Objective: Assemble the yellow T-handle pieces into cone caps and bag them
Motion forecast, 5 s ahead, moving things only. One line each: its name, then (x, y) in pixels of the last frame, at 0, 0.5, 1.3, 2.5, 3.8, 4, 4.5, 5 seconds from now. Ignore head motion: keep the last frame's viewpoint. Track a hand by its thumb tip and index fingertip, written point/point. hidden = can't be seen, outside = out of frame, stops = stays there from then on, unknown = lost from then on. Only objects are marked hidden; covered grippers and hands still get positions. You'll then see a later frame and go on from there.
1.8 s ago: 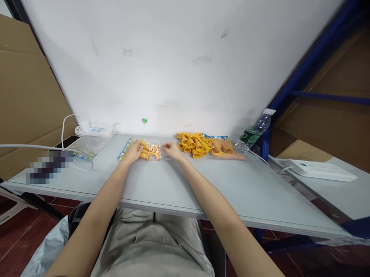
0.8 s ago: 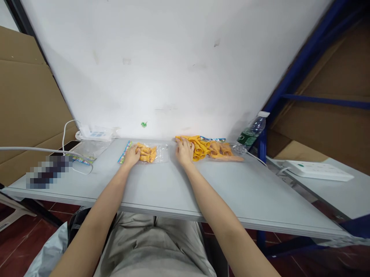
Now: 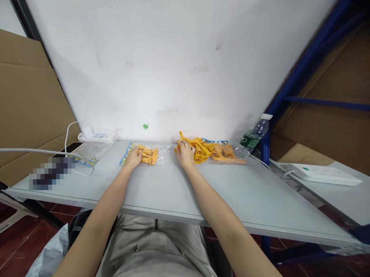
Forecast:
yellow cone with T-handle: (183, 142) (166, 157) (164, 152) (159, 158) (155, 158) (155, 157) hidden hidden
left hand: (140, 152)/(141, 147) (140, 152)/(142, 148) (141, 152)/(142, 147) (146, 150)/(144, 145) (135, 144)/(138, 144) (135, 145)/(139, 146) (136, 146)/(138, 146) (139, 149)/(140, 146)
right hand: (179, 148)/(177, 143) (163, 157)/(161, 153) (173, 154)/(169, 155) (167, 155)/(166, 153) (160, 159)/(165, 158) (160, 159)/(165, 156) (159, 159)/(163, 156) (162, 154)/(165, 156)

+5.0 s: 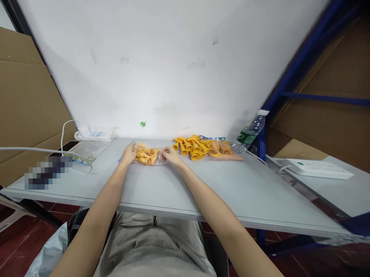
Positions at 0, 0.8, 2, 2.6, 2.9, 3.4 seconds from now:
clear plastic bag with colorful header: (147, 155) (149, 161) (154, 170) stops
left hand: (136, 147)/(138, 144) (136, 146)/(137, 147) (143, 150)/(140, 150) (142, 154)/(141, 153) (141, 151)/(141, 153) (146, 154)/(145, 150)
right hand: (160, 152)/(162, 154) (171, 147)/(173, 146) (165, 152)/(167, 151) (168, 155)/(169, 152) (168, 153)/(168, 155) (169, 157)/(166, 150)

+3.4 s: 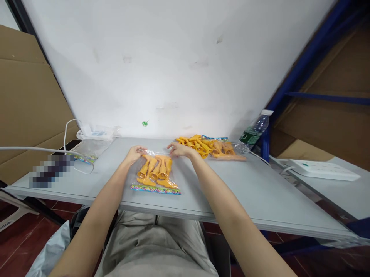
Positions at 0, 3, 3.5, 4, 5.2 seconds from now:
clear plastic bag with colorful header: (156, 172) (226, 147) stops
left hand: (148, 153)/(147, 150) (138, 147)/(138, 144) (139, 148)/(139, 144) (139, 151)/(140, 146) unknown
right hand: (170, 156)/(168, 149) (232, 148)/(258, 143) (208, 153)/(216, 141) stops

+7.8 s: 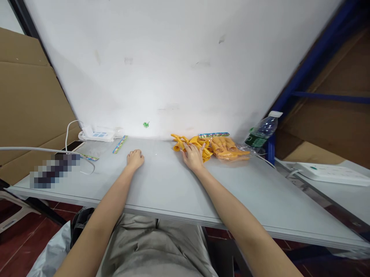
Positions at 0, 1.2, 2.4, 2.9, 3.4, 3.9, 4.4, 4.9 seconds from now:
clear plastic bag with colorful header: (135, 150) (131, 150) (134, 151) (140, 153) (146, 154) (152, 155) stops
yellow cone with T-handle: (180, 142) (166, 153) (163, 156) (159, 155) (154, 155) (156, 156) (154, 158) (154, 154)
left hand: (141, 156)/(141, 153) (138, 154)/(136, 148) (148, 156)/(148, 157) (154, 156)/(156, 157) (131, 151)/(132, 148) (132, 152)/(134, 148) (135, 154)/(138, 151) (134, 157)/(139, 150)
right hand: (183, 150)/(182, 143) (174, 159)/(171, 151) (170, 160)/(167, 153) (162, 159)/(158, 152) (158, 160)/(157, 154) (160, 159)/(161, 153) (159, 163)/(157, 157) (161, 156)/(157, 155)

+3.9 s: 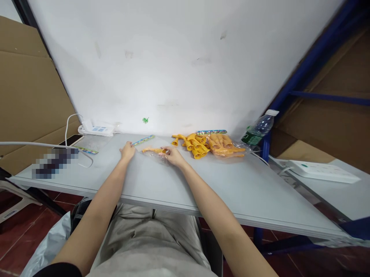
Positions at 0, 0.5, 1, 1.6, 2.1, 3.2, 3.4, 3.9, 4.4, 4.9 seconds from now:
clear plastic bag with colorful header: (150, 150) (150, 150) (150, 149) (149, 148) (145, 148) (139, 147) (140, 147) (140, 147) (151, 152) (153, 152)
yellow cone with T-handle: (154, 151) (153, 153) (153, 149) (147, 147) (143, 149) (137, 147) (137, 147) (137, 148) (147, 154) (150, 155)
yellow cone with T-handle: hidden hidden hidden hidden hidden (176, 144) (177, 144) (169, 143) (163, 149) (154, 146)
left hand: (132, 147)/(133, 143) (134, 149)/(137, 146) (133, 151)/(138, 145) (132, 150)/(135, 144) (136, 145)/(139, 146) (133, 143)/(135, 145) (134, 144)/(135, 145) (134, 144)/(135, 144) (143, 146)/(144, 152) (145, 148)/(146, 146)
right hand: (159, 154)/(159, 149) (157, 158)/(156, 152) (160, 151)/(156, 150) (150, 150)/(148, 148) (151, 153)/(146, 151) (178, 149)/(177, 145) (179, 149)/(178, 147) (171, 145)/(172, 142) (163, 151)/(163, 149) (158, 151)/(156, 148)

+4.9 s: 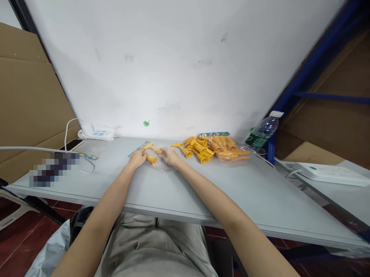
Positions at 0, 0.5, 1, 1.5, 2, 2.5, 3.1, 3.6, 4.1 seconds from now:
clear plastic bag with colorful header: (154, 156) (149, 152) (145, 151) (143, 151) (144, 151) (153, 157) stops
yellow cone with T-handle: (151, 159) (145, 155) (143, 155) (143, 155) (144, 155) (151, 162) (153, 164) (153, 165) (151, 162)
yellow cone with T-handle: (155, 149) (147, 146) (143, 145) (143, 145) (144, 146) (152, 152) (154, 153) (156, 155) (152, 152)
yellow cone with T-handle: (183, 150) (180, 149) (176, 147) (169, 156) (168, 153) (168, 151) (169, 151) (166, 152) (159, 149)
left hand: (146, 152)/(147, 150) (139, 151)/(140, 147) (134, 153)/(136, 148) (135, 151)/(135, 150) (136, 152)/(137, 147) (145, 157)/(151, 150) (148, 158)/(154, 152) (148, 158)/(155, 153) (143, 154)/(142, 147)
right hand: (160, 155)/(158, 151) (165, 146)/(162, 145) (177, 150)/(177, 152) (177, 155)/(171, 153) (176, 153)/(172, 153) (176, 153)/(173, 153) (176, 153)/(175, 153) (174, 153)/(171, 153) (169, 155)/(169, 149)

